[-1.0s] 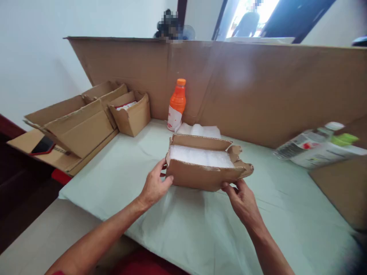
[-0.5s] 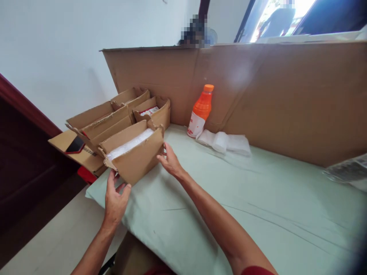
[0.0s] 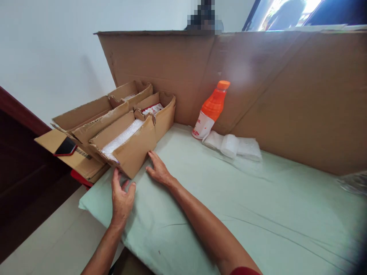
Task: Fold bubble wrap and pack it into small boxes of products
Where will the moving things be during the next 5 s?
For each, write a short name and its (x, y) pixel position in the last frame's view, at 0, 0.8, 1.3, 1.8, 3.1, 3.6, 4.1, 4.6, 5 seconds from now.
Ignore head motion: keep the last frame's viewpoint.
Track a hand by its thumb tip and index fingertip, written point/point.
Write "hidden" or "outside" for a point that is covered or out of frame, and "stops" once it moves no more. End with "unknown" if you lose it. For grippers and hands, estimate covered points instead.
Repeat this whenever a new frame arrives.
long cardboard box with padded contents: (126, 144) (138, 150) stops
small cardboard box with white product: hidden hidden hidden hidden (271, 196) (275, 195) (264, 193) (268, 199) (268, 199)
bubble wrap strip: (229, 146) (229, 146) (229, 146) (229, 146) (229, 146) (233, 150) (326, 202) (354, 232) outside
left hand: (133, 180)/(116, 168) (184, 216)/(182, 199) outside outside/(229, 260) (209, 201)/(207, 184) (208, 199)/(205, 185) (209, 201)/(205, 192) (208, 210)/(200, 186) outside
right hand: (145, 167)/(146, 151) (205, 253)/(199, 241) unknown

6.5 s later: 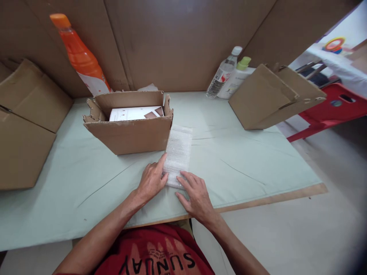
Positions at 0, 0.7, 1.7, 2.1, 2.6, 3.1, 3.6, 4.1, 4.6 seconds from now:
small cardboard box with white product: (132, 124) (132, 124) (132, 124) (132, 124) (132, 124) (132, 124) (143, 122) (135, 123) (132, 126)
bubble wrap strip: (178, 157) (175, 165) (176, 172) (173, 171) (165, 183) (167, 145) (100, 103) (101, 105) (105, 115)
left hand: (164, 172)/(166, 153) (165, 179)/(170, 168) (164, 188)/(171, 174) (163, 173)/(165, 160) (163, 187)/(157, 165) (107, 154)/(92, 137) (119, 150)/(104, 130) (116, 151)/(96, 131) (115, 151)/(90, 130)
right hand: (179, 190)/(175, 178) (184, 192)/(180, 184) (183, 186)/(178, 177) (179, 185)/(176, 175) (176, 189)/(173, 177) (177, 147)/(174, 135) (104, 98)/(111, 101) (104, 101)/(106, 104) (98, 116)/(100, 114)

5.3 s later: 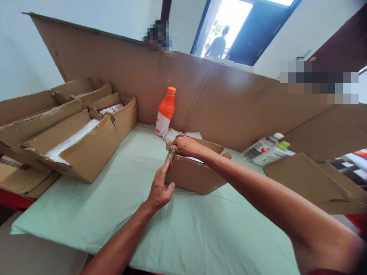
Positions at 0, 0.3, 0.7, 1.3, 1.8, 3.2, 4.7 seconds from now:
small cardboard box with white product: (195, 170) (196, 169) (201, 169) (193, 170) (142, 134) (137, 122) (137, 122)
small cardboard box with white product: (310, 183) (310, 183) (310, 183) (310, 183) (310, 183) (310, 183) (323, 206)
left hand: (171, 183)/(169, 161) (170, 183)/(169, 163) (171, 177)/(162, 158) (170, 188)/(161, 167) (142, 167)/(131, 150) (152, 175)/(152, 165) outside/(201, 247)
right hand: (173, 147)/(174, 150) (185, 145)/(179, 144) (242, 194)/(246, 185) (206, 186)/(206, 179) (151, 154)/(153, 140) (163, 169)/(165, 160) (305, 207)/(296, 204)

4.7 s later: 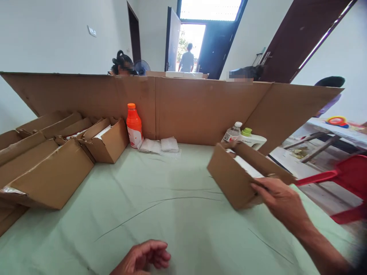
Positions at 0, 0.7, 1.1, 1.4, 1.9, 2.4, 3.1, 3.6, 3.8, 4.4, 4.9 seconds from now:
small cardboard box with white product: (244, 176) (148, 200) (161, 174) (161, 170) (167, 176) (157, 172) (155, 166) stops
bubble wrap strip: (169, 144) (169, 144) (169, 144) (169, 144) (169, 143) (207, 177) (192, 206) (184, 228) (185, 228) (186, 219) (186, 219)
left hand: outside/(164, 248) (119, 240)/(112, 218) (137, 193)/(136, 182) (139, 184)/(137, 176) (138, 185)/(137, 186) (137, 187)/(135, 182) (144, 220)/(147, 197) (170, 258)/(182, 257) (169, 269)/(182, 271) (174, 235)/(182, 216) (169, 239)/(177, 226)
right hand: (253, 183)/(249, 183) (186, 195)/(181, 192) (184, 182)/(177, 182) (183, 179)/(183, 189) (174, 147)/(170, 142) (201, 166)/(201, 168) (209, 226)/(199, 219) (194, 241)/(184, 233) (196, 203)/(188, 193) (200, 269)/(196, 248) (196, 252)/(191, 239)

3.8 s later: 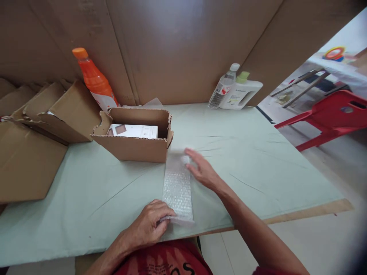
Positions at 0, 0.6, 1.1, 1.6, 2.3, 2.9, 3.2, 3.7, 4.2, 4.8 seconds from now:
bubble wrap strip: (178, 187) (178, 179) (178, 180) (176, 187) (166, 196) (158, 195) (164, 196) (160, 199) (164, 118) (158, 129)
left hand: (165, 221)/(176, 221) (168, 194)/(174, 177) (163, 199)/(169, 188) (163, 206)/(171, 192) (158, 202)/(150, 182) (150, 198)/(143, 178) (159, 214)/(149, 187) (149, 212)/(151, 185) (137, 173)/(142, 165) (137, 174)/(143, 167)
right hand: (187, 165)/(179, 156) (192, 216)/(187, 202) (188, 204)/(183, 195) (184, 207)/(178, 199) (171, 206)/(168, 198) (156, 205)/(158, 189) (162, 193)/(164, 182) (157, 205)/(159, 191) (166, 116)/(170, 103) (165, 126)/(166, 127)

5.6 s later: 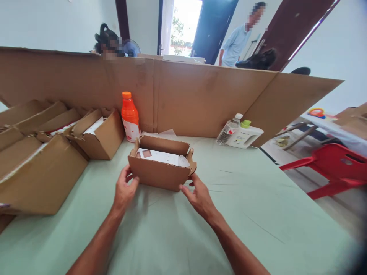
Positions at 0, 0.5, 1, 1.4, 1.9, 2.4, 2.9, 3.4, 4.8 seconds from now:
small cardboard box with white product: (161, 164) (137, 178) (61, 176) (61, 170) stops
bubble wrap strip: (183, 161) (183, 161) (183, 161) (183, 161) (183, 161) (86, 143) (133, 115) hidden hidden
large bubble wrap sheet: (13, 169) (13, 169) (13, 169) (13, 169) (13, 169) (13, 169) (13, 169) (13, 169) (37, 145)
left hand: (137, 175)/(132, 164) (116, 231)/(108, 211) (82, 217)/(57, 210) (89, 221)/(76, 210) (117, 190)/(124, 181) (122, 185)/(127, 178) (122, 186)/(127, 179) (98, 205)/(112, 201) (27, 148)/(35, 150)
right hand: (182, 185)/(184, 178) (160, 180)/(161, 171) (102, 192)/(99, 173) (103, 187)/(97, 181) (111, 172)/(112, 172) (80, 140)/(80, 140) (122, 109)/(124, 110) (89, 127)/(84, 128) (89, 120)/(90, 120)

